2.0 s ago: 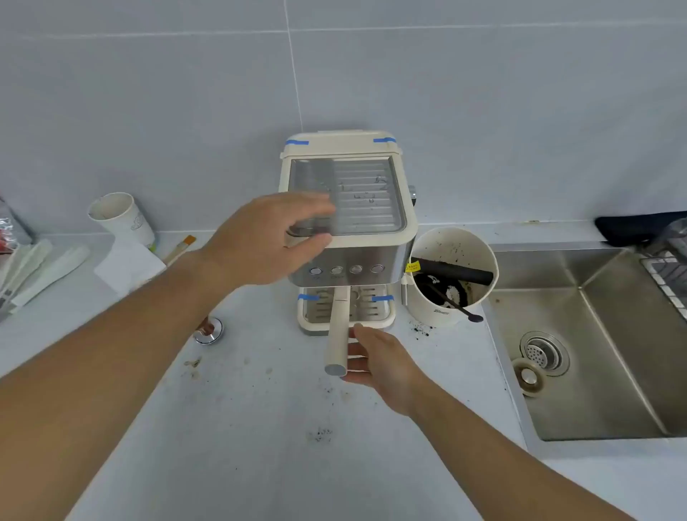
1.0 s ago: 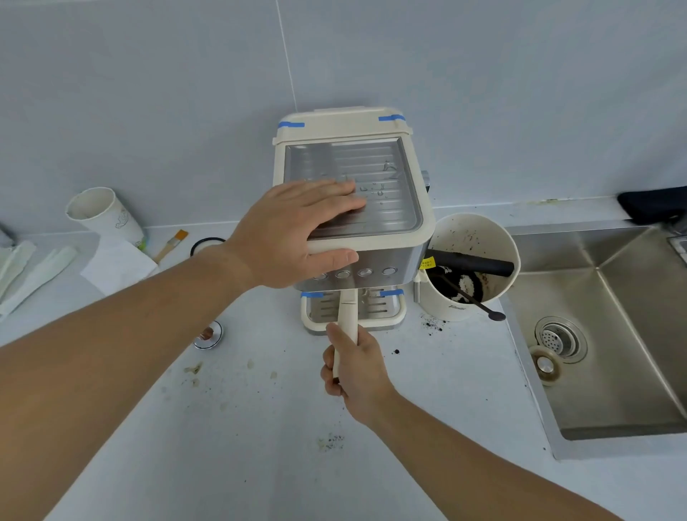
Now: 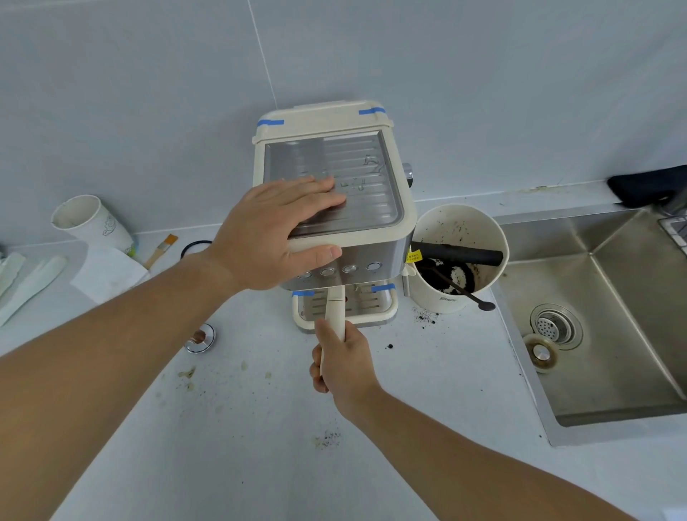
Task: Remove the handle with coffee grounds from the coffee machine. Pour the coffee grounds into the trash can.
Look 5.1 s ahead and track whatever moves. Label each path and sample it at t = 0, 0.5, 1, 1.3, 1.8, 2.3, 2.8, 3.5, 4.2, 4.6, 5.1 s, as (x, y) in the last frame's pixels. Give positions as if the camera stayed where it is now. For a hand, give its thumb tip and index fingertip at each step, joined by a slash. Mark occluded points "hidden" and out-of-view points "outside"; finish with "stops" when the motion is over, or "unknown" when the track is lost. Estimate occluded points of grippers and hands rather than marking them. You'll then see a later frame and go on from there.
portafilter with cream handle: (336, 312) (296, 310) (284, 304) (288, 302) (291, 302) (322, 339) (389, 384) (523, 351) (549, 274) (528, 259) (503, 249)
left hand: (336, 243)/(338, 191) (334, 244)/(338, 191) (335, 244)/(337, 192) (333, 244)/(336, 192) (334, 244)/(336, 192) (333, 242)/(336, 191) (334, 241)/(336, 193) (404, 216)/(384, 184) (423, 192)/(395, 167) (422, 192)/(392, 167) (418, 194)/(390, 166)
right hand: (320, 326)/(317, 334) (264, 322)/(274, 317) (249, 311)/(267, 302) (253, 311)/(270, 304) (255, 311)/(271, 303) (276, 377)/(288, 363) (373, 462)/(372, 435) (542, 438)/(514, 410) (555, 314)/(528, 312) (530, 287)/(521, 287) (521, 282)/(515, 268)

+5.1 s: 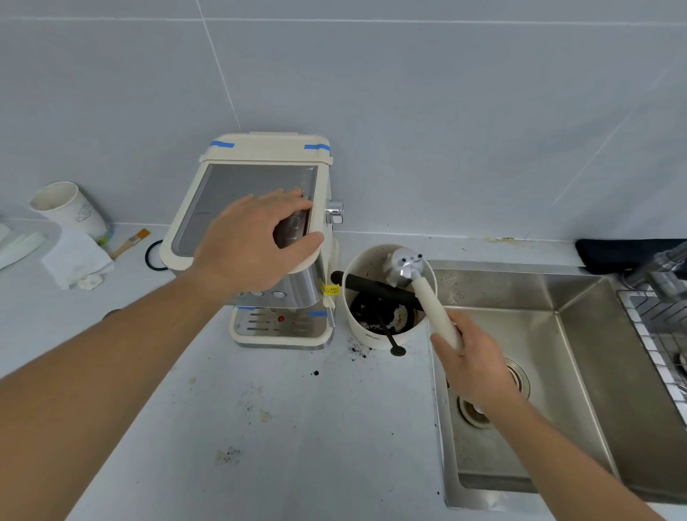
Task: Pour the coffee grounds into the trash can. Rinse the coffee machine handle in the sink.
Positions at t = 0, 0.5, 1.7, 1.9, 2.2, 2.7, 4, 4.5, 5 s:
portafilter with cream handle: (426, 297) (427, 288) (425, 299) (439, 302) (452, 304) (482, 325) (488, 367) (561, 387) (583, 377)
left hand: (321, 234)/(310, 203) (321, 234)/(310, 202) (320, 233)/(311, 201) (320, 233)/(311, 203) (321, 235)/(311, 202) (393, 284)/(390, 262) (498, 379)/(497, 369) (570, 400)/(564, 390) (591, 384)/(587, 374)
right hand: (436, 333)/(436, 317) (436, 326)/(436, 309) (434, 336)/(435, 321) (445, 331)/(440, 323) (444, 334)/(446, 325) (491, 357)/(473, 354) (512, 413)/(497, 397) (604, 438)/(572, 412) outside

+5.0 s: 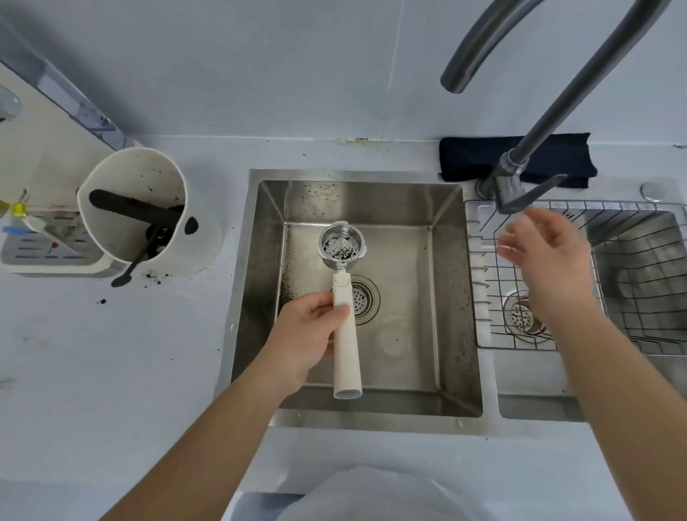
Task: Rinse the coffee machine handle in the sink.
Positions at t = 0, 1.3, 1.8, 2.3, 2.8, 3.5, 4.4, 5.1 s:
portafilter with cream handle: (343, 302) (373, 284) (382, 276) (391, 261) (393, 249) (407, 232) (415, 239) (401, 231)
left hand: (347, 309)/(352, 298) (377, 293)/(380, 281) (385, 285)/(391, 271) (396, 268)/(402, 258) (402, 253)/(408, 244) (406, 265)/(412, 250) (421, 252)/(426, 259) (410, 263)/(409, 246)
right hand: (519, 221)/(521, 209) (532, 189)/(545, 193) (532, 204)/(550, 204) (405, 253)/(402, 253) (389, 245)/(387, 238) (402, 226)/(406, 218) (410, 226)/(410, 226) (400, 226)/(395, 216)

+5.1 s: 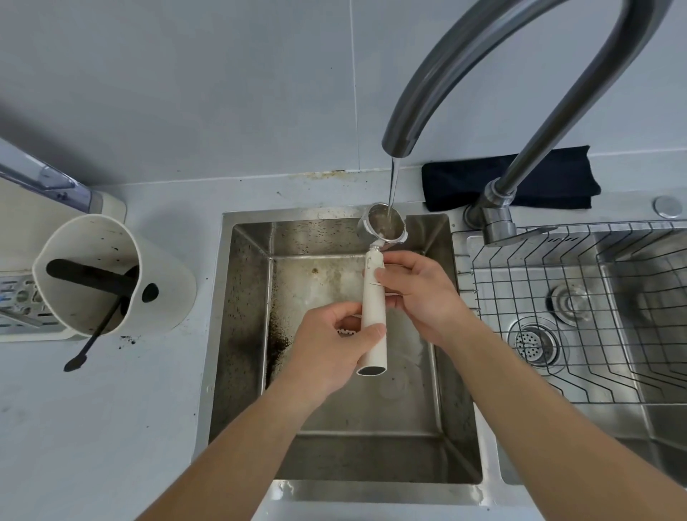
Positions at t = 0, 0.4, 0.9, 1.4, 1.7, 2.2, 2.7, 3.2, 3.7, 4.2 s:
portafilter with cream handle: (375, 283) (379, 271) (391, 265) (392, 290) (389, 290) (390, 281) (384, 278) (380, 291) stops
left hand: (384, 323)/(381, 304) (381, 316)/(380, 292) (395, 316)/(400, 293) (399, 323)/(413, 317) (391, 309)/(404, 311) (395, 293)/(403, 295) (402, 310)/(385, 287) (402, 347)/(378, 305) (406, 343)/(390, 308) (404, 345)/(392, 304)
right hand: (375, 274)/(370, 262) (378, 270)/(379, 249) (385, 258)/(395, 238) (380, 271)/(391, 258) (377, 270)/(389, 266) (389, 269)/(387, 268) (384, 260)/(380, 254) (382, 284)/(378, 267) (375, 291)/(379, 268) (372, 287)/(381, 266)

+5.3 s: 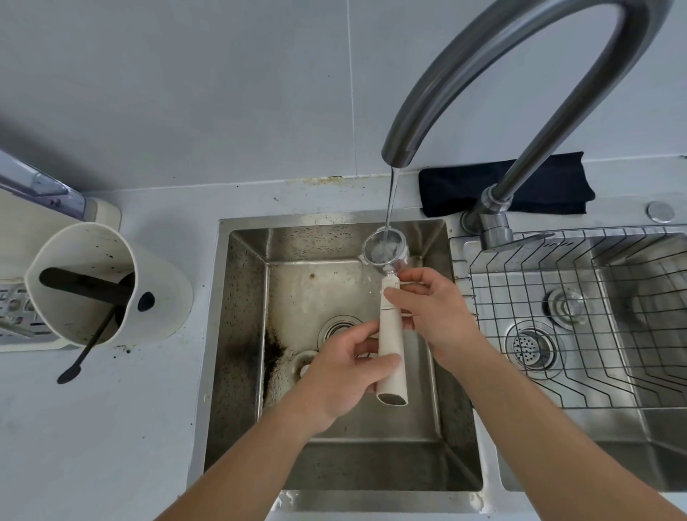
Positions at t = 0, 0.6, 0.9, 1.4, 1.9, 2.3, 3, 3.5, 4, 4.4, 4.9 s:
portafilter with cream handle: (391, 306) (369, 294) (374, 281) (376, 286) (377, 282) (374, 258) (384, 265) (384, 293) (382, 303) (383, 289) (377, 294)
left hand: (397, 363)/(399, 326) (384, 359)/(370, 305) (384, 340)/(378, 288) (391, 329)/(389, 291) (394, 305)/(391, 280) (391, 289)/(385, 258) (392, 317)/(388, 268) (395, 343)/(388, 293) (379, 337)/(392, 311) (381, 307)/(395, 299) (389, 327)/(383, 292)
right hand: (384, 292)/(393, 279) (370, 297)/(369, 271) (376, 288)/(378, 256) (382, 274)/(382, 258) (384, 269)/(382, 261) (379, 240)/(381, 238) (385, 253)/(392, 240) (385, 280)/(390, 270) (377, 284)/(389, 272) (381, 270)/(390, 265) (383, 282)/(382, 270)

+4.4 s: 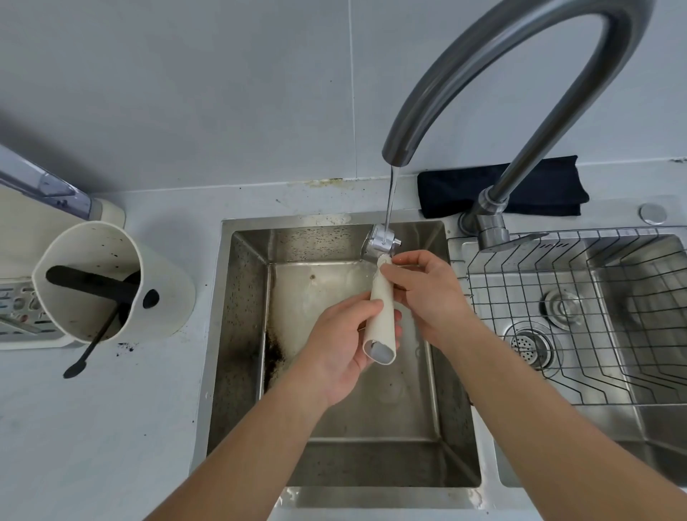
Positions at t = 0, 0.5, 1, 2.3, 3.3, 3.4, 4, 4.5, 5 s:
portafilter with cream handle: (382, 287) (377, 292) (376, 302) (342, 330) (345, 335) (347, 335) (347, 346) (318, 368) (233, 377)
left hand: (381, 304)/(394, 296) (389, 323)/(383, 289) (382, 330)/(377, 303) (344, 367)/(337, 331) (342, 370)/(344, 337) (342, 371)/(346, 338) (348, 386)/(348, 356) (320, 419)/(319, 382) (224, 445)/(222, 410)
right hand: (380, 268)/(390, 264) (383, 280)/(382, 269) (386, 297)/(385, 284) (503, 266)/(520, 242) (502, 260)/(521, 235) (501, 260)/(520, 235) (352, 344)/(344, 357) (317, 375)/(316, 374) (233, 386)/(239, 382)

